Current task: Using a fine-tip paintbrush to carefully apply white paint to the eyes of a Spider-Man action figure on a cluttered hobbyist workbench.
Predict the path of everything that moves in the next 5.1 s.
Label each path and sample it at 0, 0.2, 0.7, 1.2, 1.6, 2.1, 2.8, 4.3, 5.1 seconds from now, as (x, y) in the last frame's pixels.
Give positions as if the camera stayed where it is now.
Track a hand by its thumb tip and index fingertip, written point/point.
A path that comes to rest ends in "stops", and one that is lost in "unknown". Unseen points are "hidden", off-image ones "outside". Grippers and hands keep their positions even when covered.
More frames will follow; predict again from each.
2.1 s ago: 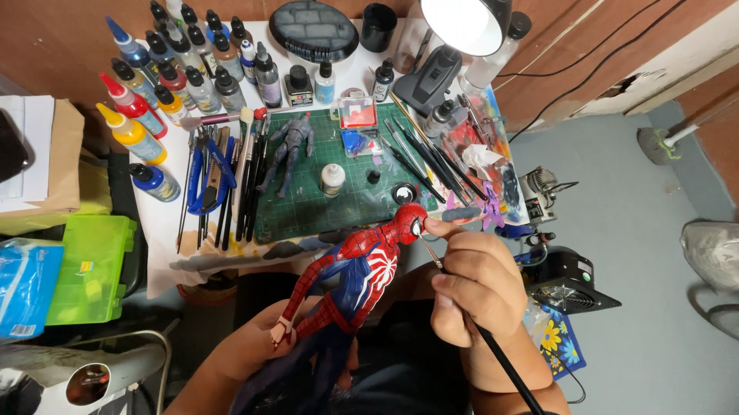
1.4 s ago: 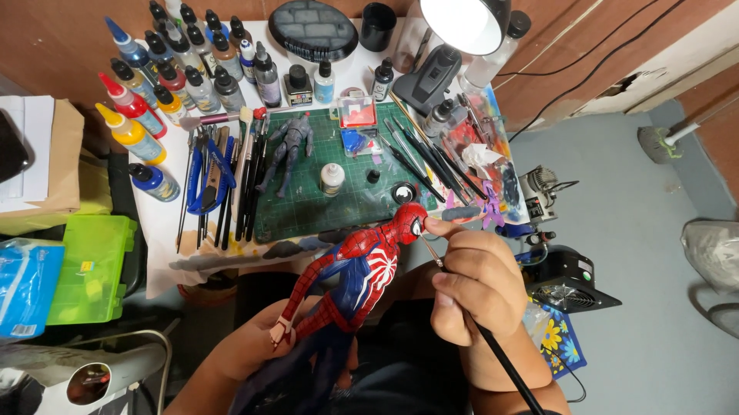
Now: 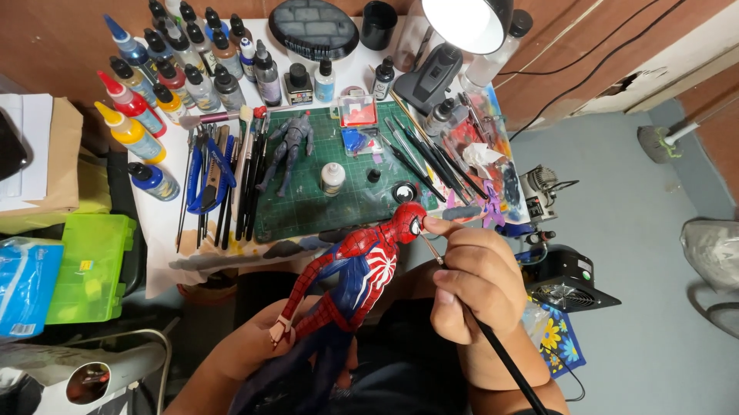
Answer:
red and blue Spider-Man action figure: (341, 305) (340, 304) (337, 304) (334, 302) (313, 281) (316, 280) (318, 305) (316, 315) (317, 314)
black-handled fine-tip paintbrush: (483, 326) (483, 326) (489, 324) (500, 319) (487, 202) (449, 201) (527, 209) (467, 200) (467, 202)
left hand: (291, 330)/(351, 324) (291, 335)/(351, 325) (289, 334)/(351, 324) (283, 320)/(351, 325) (258, 303)/(339, 301) (260, 297)/(343, 300) (274, 309)/(337, 329) (278, 323)/(331, 346) (280, 317)/(332, 347)
right hand: (448, 288)/(441, 277) (445, 286)/(438, 275) (448, 284)/(442, 275) (450, 276)/(442, 269) (459, 192)/(460, 187) (425, 199)/(423, 192) (501, 216)/(495, 210) (427, 234)/(424, 233) (427, 236)/(426, 234)

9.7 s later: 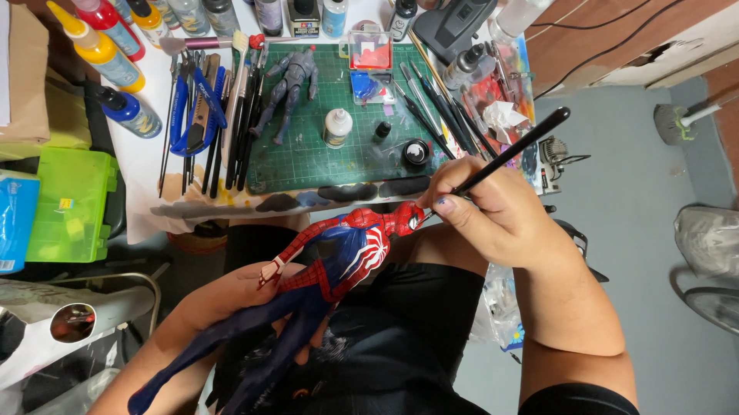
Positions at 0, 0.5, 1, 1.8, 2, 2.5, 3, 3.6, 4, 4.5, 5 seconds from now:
black-handled fine-tip paintbrush: (493, 166) (492, 166) (493, 164) (492, 163) (491, 163) (503, 159) (494, 170) (494, 166) (495, 164) (501, 162) (514, 159)
left hand: (273, 285)/(330, 311) (274, 284)/(326, 312) (275, 288)/(327, 313) (273, 285)/(328, 311) (275, 283)/(329, 309) (265, 275)/(321, 276) (275, 284)/(325, 319) (268, 279)/(324, 289) (266, 277)/(322, 280) (265, 278)/(321, 281) (270, 286)/(328, 307)
right hand: (443, 202)/(443, 196) (442, 201)/(442, 195) (442, 198)/(442, 195) (442, 198)/(443, 194) (442, 199)/(443, 193) (452, 194)/(450, 191) (444, 204)/(443, 198) (443, 200)/(443, 194) (445, 198)/(445, 192) (449, 194)/(451, 193) (466, 190)/(462, 197)

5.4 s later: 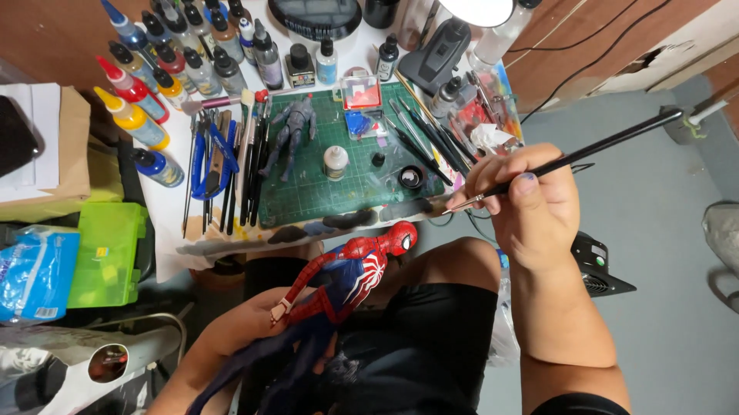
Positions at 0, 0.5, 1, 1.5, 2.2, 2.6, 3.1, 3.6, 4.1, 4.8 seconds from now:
red and blue Spider-Man action figure: (326, 301) (325, 304) (326, 308) (324, 306) (326, 305) (329, 309) (328, 310) (320, 296) (317, 281) (317, 286)
black-handled fine-tip paintbrush: (557, 164) (556, 170) (548, 181) (561, 188) (482, 321) (472, 325) (465, 326) (490, 220) (450, 203) (503, 279)
left hand: (284, 316)/(338, 320) (286, 324)/(336, 317) (286, 326)/(337, 319) (284, 317)/(337, 317) (287, 326)/(340, 321) (289, 331)/(342, 322) (289, 333)/(342, 323) (281, 317)/(333, 317) (276, 295)/(330, 306) (277, 295)/(332, 306)
right hand: (522, 180)/(507, 177) (528, 183)/(512, 178) (513, 196)/(501, 192) (527, 201)/(512, 194) (449, 296)/(464, 296) (439, 302)/(457, 301) (434, 299)/(450, 300) (461, 200)/(466, 195) (429, 189)/(430, 185) (463, 249)/(479, 247)

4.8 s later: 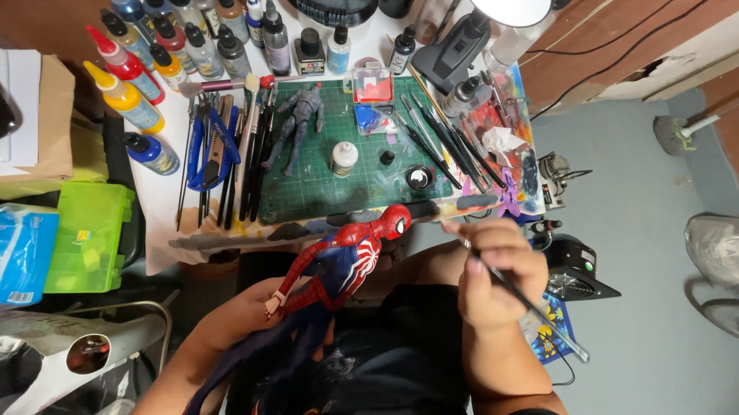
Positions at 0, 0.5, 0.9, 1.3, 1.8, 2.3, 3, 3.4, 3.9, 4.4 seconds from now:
red and blue Spider-Man action figure: (321, 290) (325, 302) stops
black-handled fine-tip paintbrush: (515, 293) (466, 326) (456, 328) (455, 328) (455, 329) stops
left hand: (280, 302)/(334, 310) (286, 326)/(339, 317) (292, 326)/(344, 317) (291, 327)/(342, 321) (292, 327)/(344, 317) (291, 327)/(342, 319) stops
right hand: (475, 259)/(492, 258) (436, 295)/(453, 296) (426, 292)/(442, 296) (424, 291)/(442, 295) (423, 291)/(442, 295) (425, 292)/(441, 296) (423, 288)/(441, 294) (427, 292)/(443, 297) (429, 297)/(446, 301) (426, 291)/(443, 298)

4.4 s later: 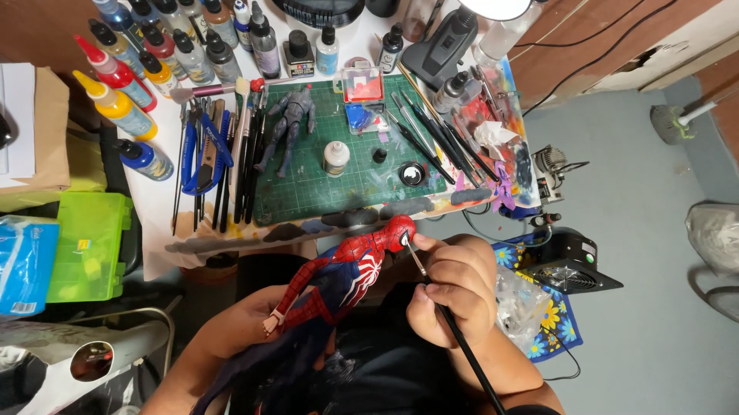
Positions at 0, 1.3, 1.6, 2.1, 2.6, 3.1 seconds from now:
left hand: (283, 321)/(333, 322) (282, 313)/(334, 316) stops
right hand: (419, 286)/(436, 292) (416, 274)/(433, 277) stops

